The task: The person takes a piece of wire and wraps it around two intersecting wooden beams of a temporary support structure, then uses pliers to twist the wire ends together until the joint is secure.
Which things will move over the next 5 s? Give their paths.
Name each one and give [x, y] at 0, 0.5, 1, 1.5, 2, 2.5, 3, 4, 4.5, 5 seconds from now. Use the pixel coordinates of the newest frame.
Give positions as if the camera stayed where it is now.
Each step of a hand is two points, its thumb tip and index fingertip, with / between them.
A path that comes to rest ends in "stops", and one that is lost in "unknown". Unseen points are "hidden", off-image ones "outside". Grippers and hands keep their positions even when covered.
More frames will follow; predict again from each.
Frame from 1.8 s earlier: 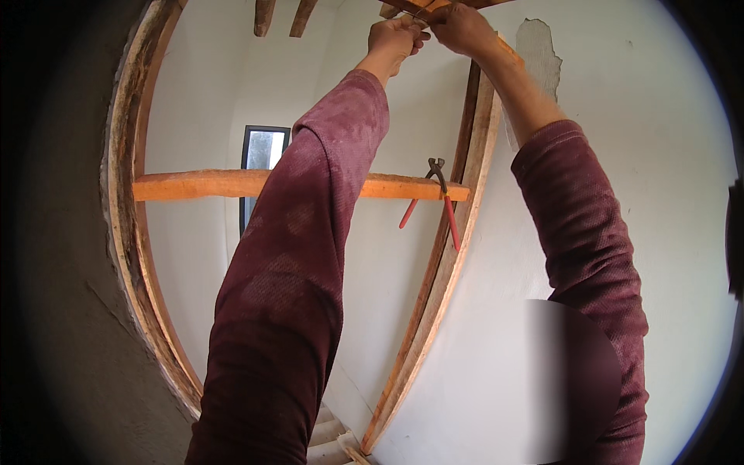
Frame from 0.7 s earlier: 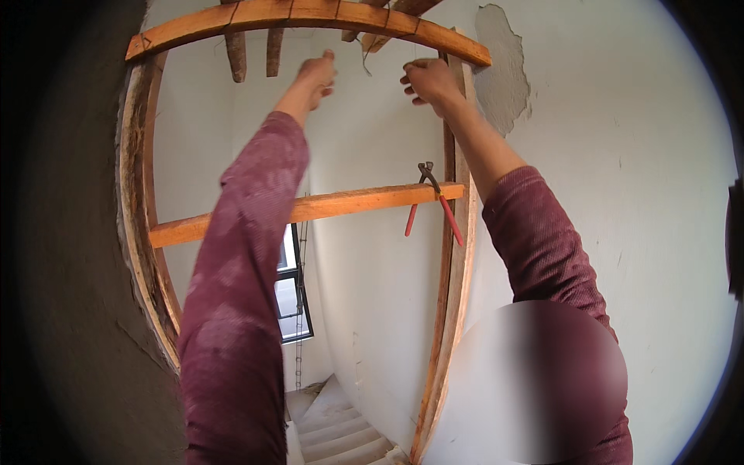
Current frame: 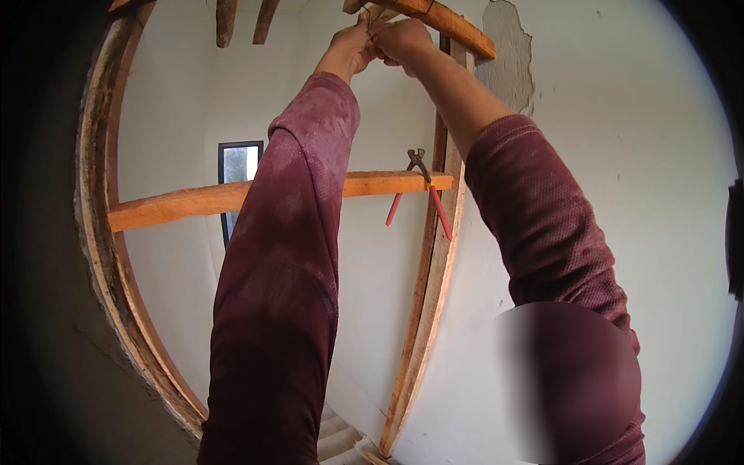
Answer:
red-handled pliers: [418, 189] [418, 189] [418, 189] [418, 189] [436, 188] [504, 133] [519, 187] [401, 61] [413, 67] [419, 58]
piece of thin dark wire: [377, 21] [375, 17] [384, 6] [364, 30] [377, 6] [369, 13] [381, 14] [383, 9] [387, 13] [381, 8]
left hand: [362, 17]/[381, 25] [376, 12]/[389, 19] [375, 24]/[374, 22] [387, 7]/[382, 12] [375, 20]/[364, 18] [354, 22]/[362, 25] [375, 28]/[369, 28] [376, 32]/[376, 29] [384, 25]/[388, 48] [410, 33]/[407, 44]
right hand: [373, 30]/[379, 44] [365, 25]/[373, 41] [429, 22]/[427, 18] [364, 36]/[356, 43] [426, 194]/[427, 207] [468, 150]/[459, 162] [478, 190]/[474, 177] [406, 78]/[403, 72] [396, 82]/[385, 75] [392, 99]/[406, 89]

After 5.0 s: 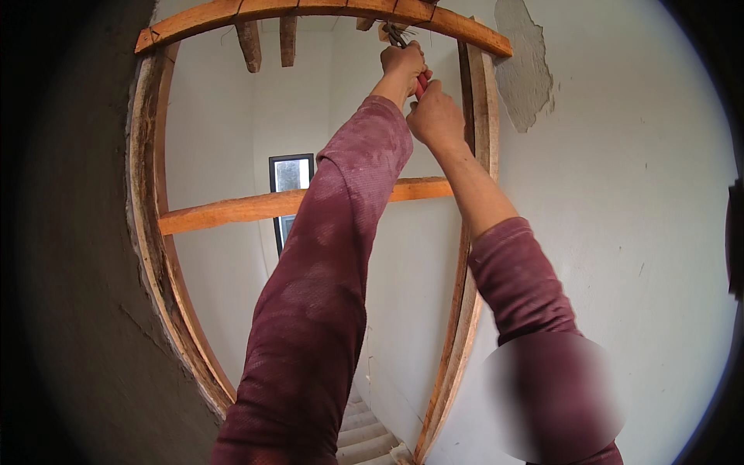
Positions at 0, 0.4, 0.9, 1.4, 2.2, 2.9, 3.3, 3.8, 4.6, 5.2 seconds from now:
red-handled pliers: [415, 70] [409, 74] [411, 74] [413, 65] [400, 70] [405, 69] [380, 75] [472, 73] [443, 84] [419, 50]
piece of thin dark wire: [391, 24] [390, 21] [396, 22] [399, 20] [400, 21] [400, 24] [401, 26] [410, 32] [410, 32] hidden
left hand: [421, 44]/[421, 56] [415, 38]/[416, 54] [425, 47]/[429, 63] [426, 46]/[425, 62] [421, 45]/[423, 64] [414, 54]/[417, 77] [356, 180]/[326, 198] [365, 180]/[332, 201] [355, 180]/[327, 200] [362, 183]/[335, 203]
right hand: [412, 110]/[425, 99] [399, 109]/[404, 113] [404, 104]/[411, 106] [407, 103]/[409, 101] [402, 91]/[399, 95] [399, 96]/[404, 93] [395, 83]/[389, 95] [501, 98]/[510, 100] [478, 95]/[475, 84] [460, 73]/[473, 48]

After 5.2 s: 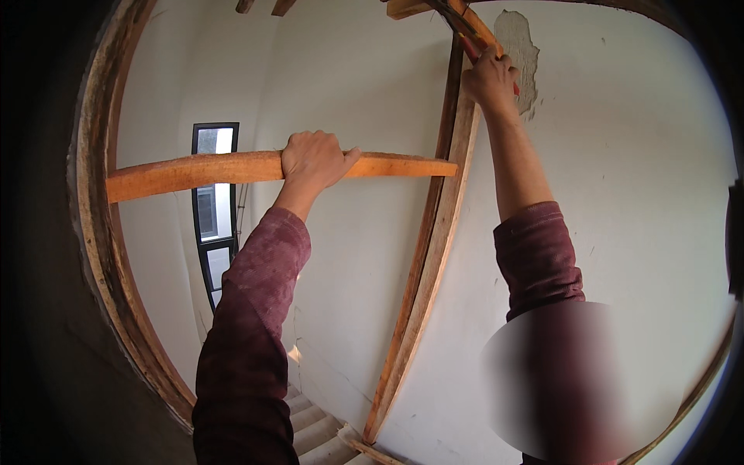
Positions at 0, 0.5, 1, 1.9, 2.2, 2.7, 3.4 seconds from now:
red-handled pliers: [477, 44] [459, 42] [446, 50] [476, 28] [470, 17] [431, 54] [444, 17]
left hand: [356, 152]/[321, 170] [354, 151]/[319, 168] [351, 152]/[312, 169] [346, 152]/[310, 163] [342, 155]/[306, 162] [340, 156]/[305, 160] [337, 126]/[318, 137]
right hand: [472, 68]/[489, 51] [466, 65]/[477, 50] [432, 59]/[431, 61] [497, 46]/[499, 37] [499, 33]/[496, 23] [416, 62]/[418, 73] [446, 24]/[429, 4]

